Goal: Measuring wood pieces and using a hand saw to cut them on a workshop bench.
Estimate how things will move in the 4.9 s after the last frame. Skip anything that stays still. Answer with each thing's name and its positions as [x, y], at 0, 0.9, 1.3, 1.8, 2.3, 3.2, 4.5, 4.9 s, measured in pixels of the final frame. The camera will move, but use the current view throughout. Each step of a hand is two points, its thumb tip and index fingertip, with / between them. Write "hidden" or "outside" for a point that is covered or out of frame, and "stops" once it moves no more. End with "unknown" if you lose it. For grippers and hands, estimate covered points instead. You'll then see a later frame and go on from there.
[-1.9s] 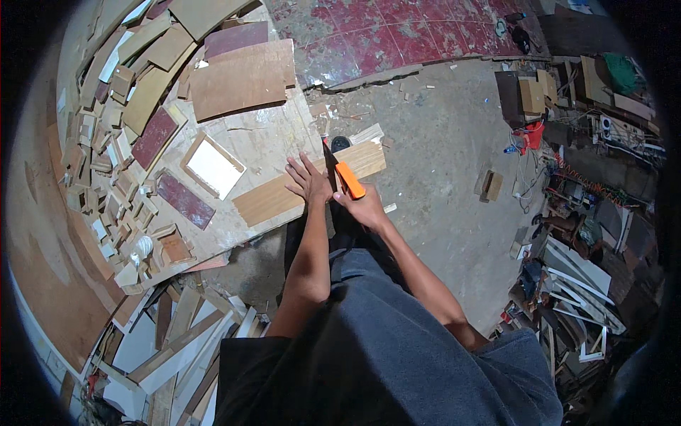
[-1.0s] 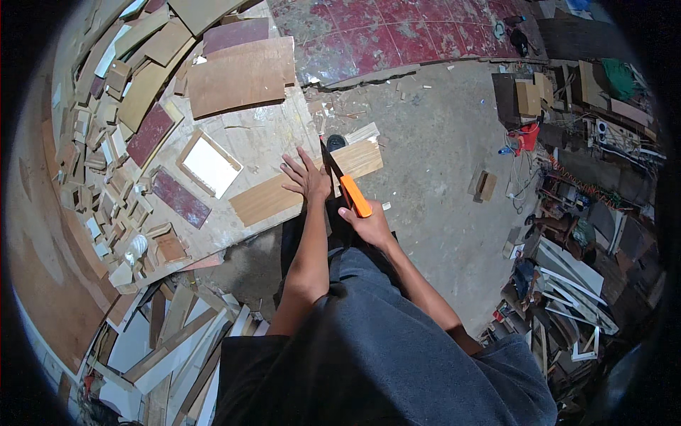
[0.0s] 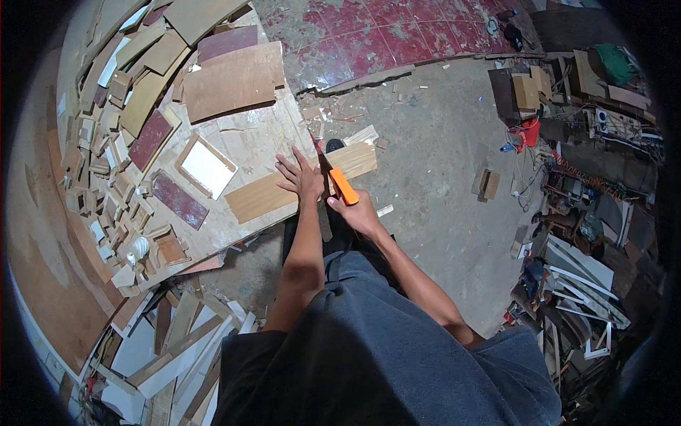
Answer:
hand saw with orange handle: [335, 177] [336, 177] [335, 176] [336, 185] [329, 175] [362, 163] [370, 173] [365, 181]
light wooden plank: hidden [298, 183] [297, 183] [297, 182] [296, 183] [277, 191] [297, 178] [318, 170]
right hand: [330, 201]/[339, 206] [332, 198]/[342, 204] [328, 194]/[337, 198] [333, 209]/[337, 208] [325, 196]/[332, 196] [360, 185]/[371, 196] [376, 202]/[383, 213] [364, 216]/[373, 226]

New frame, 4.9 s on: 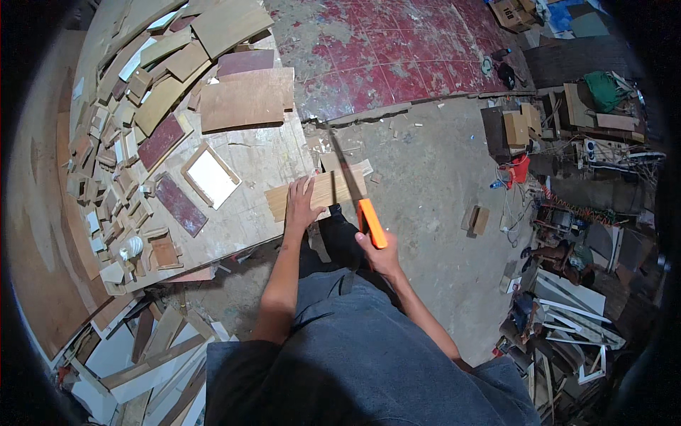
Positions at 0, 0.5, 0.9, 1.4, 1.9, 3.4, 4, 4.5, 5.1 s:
hand saw with orange handle: [361, 201] [336, 208] [334, 208] [333, 206] [333, 199] [327, 200] [318, 185] [330, 195] [331, 195]
left hand: [324, 209]/[313, 179] [321, 207]/[311, 179] [317, 203]/[315, 178] [316, 202]/[298, 175] [314, 190]/[286, 173] [315, 197]/[287, 175] stops
right hand: [358, 234]/[367, 244] [332, 237]/[340, 245] [328, 237]/[337, 245] [326, 232]/[338, 243] [330, 220]/[337, 236] [322, 221]/[327, 231] [314, 198]/[316, 209] [326, 212]/[329, 221] [330, 214]/[333, 223]

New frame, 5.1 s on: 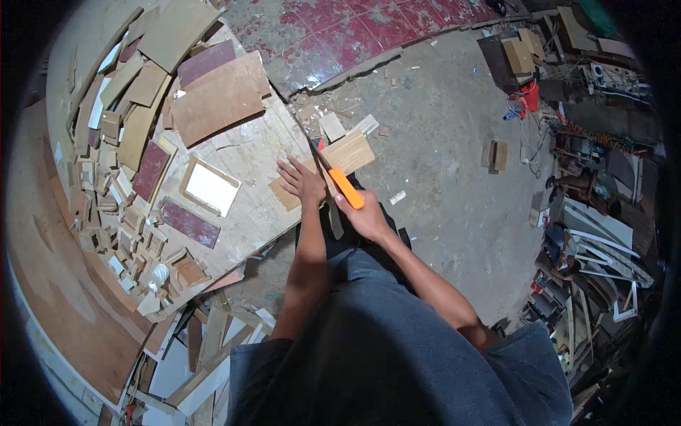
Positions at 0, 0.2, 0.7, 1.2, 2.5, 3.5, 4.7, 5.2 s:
hand saw with orange handle: [336, 176] [330, 169] [349, 172] [345, 172] [341, 173] [334, 161] [339, 169] [341, 174]
right hand: [339, 197]/[345, 205] [329, 184]/[338, 192] [355, 198]/[363, 212] [352, 198]/[361, 213] [344, 195]/[351, 207] [336, 180]/[342, 189] [339, 185]/[343, 190] [342, 191]/[347, 201]

